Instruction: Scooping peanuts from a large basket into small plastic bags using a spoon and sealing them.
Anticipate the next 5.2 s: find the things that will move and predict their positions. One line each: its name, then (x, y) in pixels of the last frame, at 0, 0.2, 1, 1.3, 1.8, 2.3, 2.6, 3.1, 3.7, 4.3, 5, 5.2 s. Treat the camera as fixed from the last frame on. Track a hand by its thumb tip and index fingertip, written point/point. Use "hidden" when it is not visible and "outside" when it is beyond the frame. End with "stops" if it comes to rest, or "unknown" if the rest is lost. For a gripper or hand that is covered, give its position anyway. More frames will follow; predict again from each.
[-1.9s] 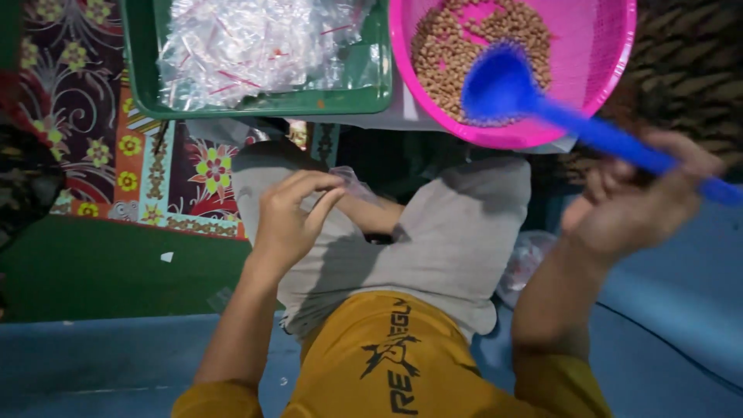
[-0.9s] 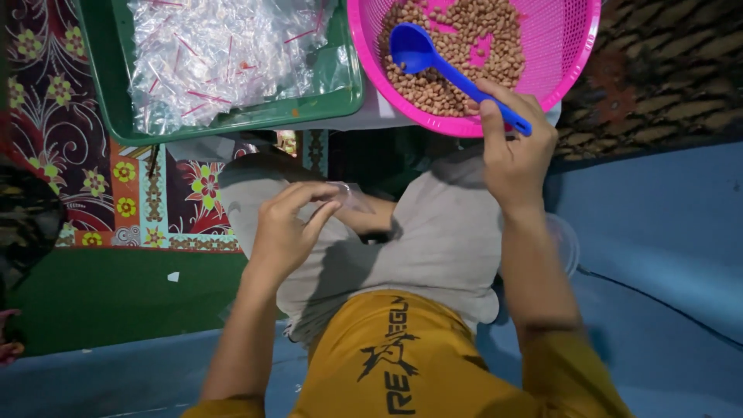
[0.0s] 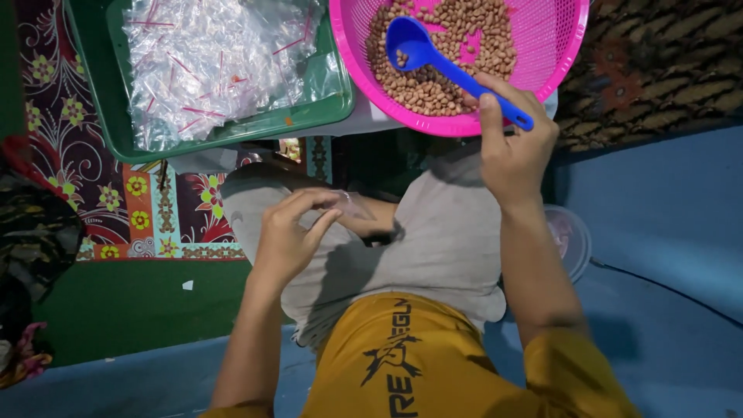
blue plastic spoon: (448, 70) (455, 63) (448, 93) (401, 166) (388, 179) (410, 215) (418, 210) (408, 206) (432, 215) (420, 217) (417, 228) (420, 231)
small clear zip bag: (353, 206) (351, 206) (325, 185) (340, 173) (338, 159) (367, 209) (369, 211) (372, 209) (371, 210) hidden hidden hidden
left hand: (341, 212)/(340, 199) (339, 213)/(338, 198) (325, 196)/(305, 192) (340, 180)/(315, 177) (340, 168)/(317, 166) (363, 208)/(357, 200) (363, 213)/(361, 210) (372, 211)/(372, 204) (360, 207)/(366, 200) outside (223, 81)/(213, 63) (248, 62)/(241, 36)
right hand: (485, 94)/(479, 76) (494, 96)/(489, 76) (517, 128)/(507, 109) (454, 213)/(450, 196) (429, 250)/(426, 233) (378, 216)/(382, 188) (377, 213)/(377, 207) (375, 210)/(375, 203) (375, 210)/(371, 198) (381, 215)/(379, 207) (370, 227)/(368, 219) (369, 232)/(368, 222)

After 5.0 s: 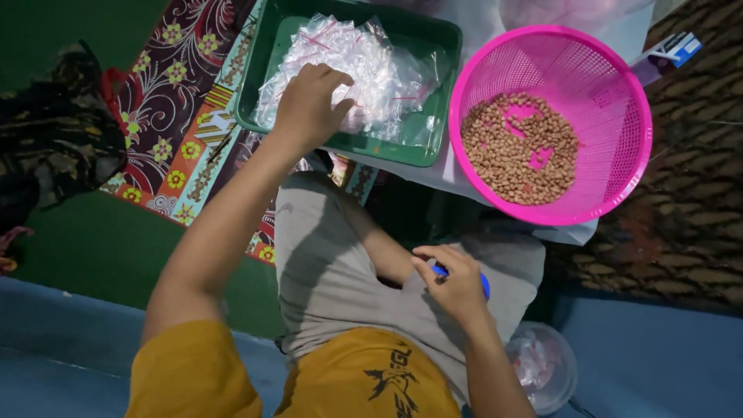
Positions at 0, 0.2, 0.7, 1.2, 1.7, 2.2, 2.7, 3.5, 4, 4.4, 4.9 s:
blue plastic spoon: (455, 276) (456, 281) (464, 286) (464, 286) (420, 275) (489, 264) (451, 259) (485, 284) (478, 262) (584, 193) (531, 147)
small clear zip bag: hidden hidden hidden (405, 64) (417, 224) (420, 252) (417, 227) (416, 250) (417, 263) (406, 226) (403, 231)
left hand: (351, 100)/(351, 84) (373, 95)/(378, 75) (387, 87)/(390, 91) (392, 68)/(404, 54) (397, 228)/(396, 210) (414, 247)/(420, 244) (415, 257)/(410, 246) (408, 258)/(417, 251) (396, 270)/(406, 262) (397, 237)/(400, 228) (388, 233)/(393, 226)
right hand: (414, 259)/(415, 252) (412, 264)/(413, 255) (416, 271)/(417, 261) (411, 267)/(412, 259) (435, 223)/(422, 222) (424, 249)/(426, 244) (405, 251)/(418, 245) (430, 250)/(435, 256) (459, 273)/(453, 253) (676, 248)/(635, 219) (544, 180)/(544, 164)

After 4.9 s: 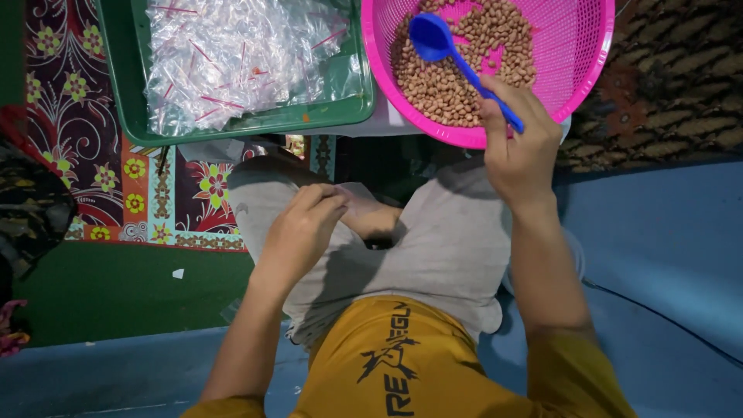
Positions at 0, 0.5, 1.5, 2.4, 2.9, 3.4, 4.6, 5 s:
blue plastic spoon: (461, 65) (463, 82) (463, 78) (492, 69) (497, 78) (406, 165) (434, 221) (439, 220)
small clear zip bag: (356, 201) (360, 204) (362, 205) (362, 205) (356, 196) (349, 161) (382, 224) (389, 220)
left hand: (341, 208)/(344, 199) (348, 212)/(350, 204) (351, 213)/(351, 207) (352, 212)/(353, 207) (343, 201)/(343, 198) (342, 165)/(322, 160) (381, 228)/(379, 211) (390, 217)/(389, 210)
right hand: (486, 102)/(482, 79) (497, 110)/(486, 97) (497, 111)/(485, 98) (544, 104)/(533, 85) (556, 114)/(542, 95) (468, 223)/(461, 197) (394, 218)/(392, 214) (395, 213)/(395, 210)

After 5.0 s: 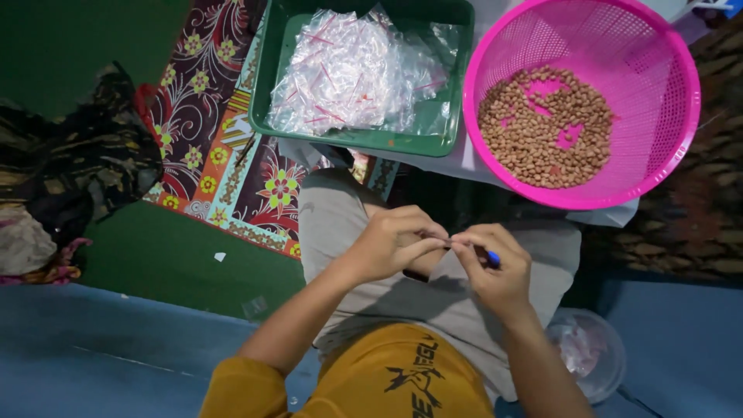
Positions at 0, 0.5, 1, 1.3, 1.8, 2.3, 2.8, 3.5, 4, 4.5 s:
blue plastic spoon: (492, 258) (496, 258) (506, 262) (506, 265) (495, 277) (495, 275) (484, 263) (486, 252) (492, 271) (500, 283)
small clear zip bag: hidden hidden hidden hidden hidden hidden (459, 215) (447, 220) (432, 233) (425, 249)
right hand: (452, 242)/(453, 238) (455, 238)/(463, 233) (469, 249)/(476, 233) (474, 250)/(475, 239) (479, 266)/(463, 274) (478, 260)/(466, 264) (444, 240)/(447, 234) (451, 238)/(452, 233) (449, 241)/(449, 242) (479, 249)/(475, 252)

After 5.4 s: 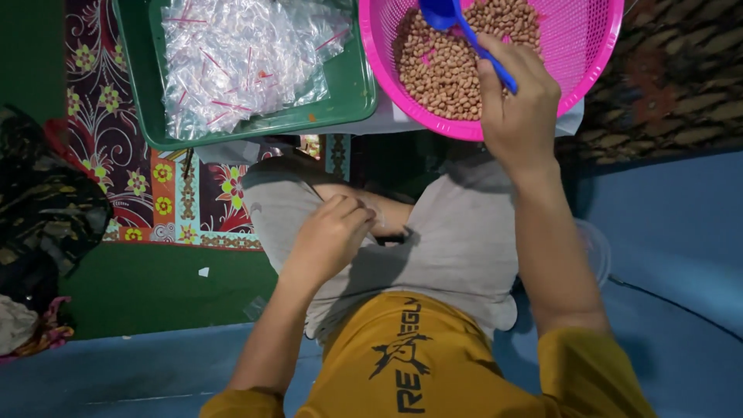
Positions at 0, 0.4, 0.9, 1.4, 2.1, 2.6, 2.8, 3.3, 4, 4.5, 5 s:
blue plastic spoon: (467, 33) (453, 49) (446, 56) (459, 74) (487, 101) (402, 171) (392, 174) (475, 217) (437, 215) (438, 211) (445, 205)
small clear zip bag: (373, 217) (378, 222) (375, 226) (376, 227) (352, 180) (349, 158) (348, 153) (363, 173) (391, 212) (391, 210) hidden
left hand: (373, 222)/(370, 217) (372, 224)/(372, 221) (372, 231)/(370, 225) (372, 233)/(370, 226) (348, 188)/(346, 180) (352, 165)/(329, 159) (351, 159)/(326, 154) (369, 174)/(358, 175) (386, 211)/(387, 201) (382, 209)/(383, 201) outside
right hand: (486, 61)/(480, 39) (482, 76)/(475, 55) (477, 82)/(469, 64) (495, 92)/(485, 75) (553, 130)/(539, 109) (442, 227)/(440, 204) (429, 236)/(426, 220) (474, 237)/(482, 232) (396, 209)/(395, 205) (390, 214)/(398, 197) (407, 209)/(409, 192)

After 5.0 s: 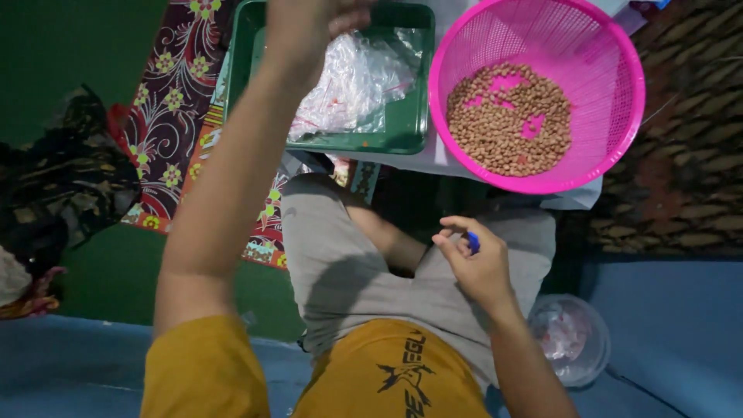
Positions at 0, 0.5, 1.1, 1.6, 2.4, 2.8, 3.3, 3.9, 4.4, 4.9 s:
blue plastic spoon: (472, 242) (463, 245) (468, 252) (467, 254) (457, 264) (477, 244) (450, 248) (456, 264) (467, 266) (571, 199)
small clear zip bag: hidden hidden hidden (342, 87) (407, 241) (417, 216) (396, 213) (410, 218) (409, 234) (384, 207)
left hand: outside (357, 112)/(354, 94) (353, 96)/(355, 101) (347, 67)/(344, 69) (404, 240)/(397, 232) (399, 222)/(397, 211) (412, 247)/(406, 237) (406, 233)/(401, 233) (398, 250)/(403, 246) (377, 216)/(380, 206)
right hand: (438, 238)/(442, 224) (431, 241)/(432, 233) (435, 245)/(436, 239) (436, 246)/(434, 241) (421, 241)/(425, 234) (433, 225)/(451, 228) (403, 242)/(417, 235) (423, 240)/(423, 241) (421, 246)/(428, 250) (685, 240)/(626, 216)

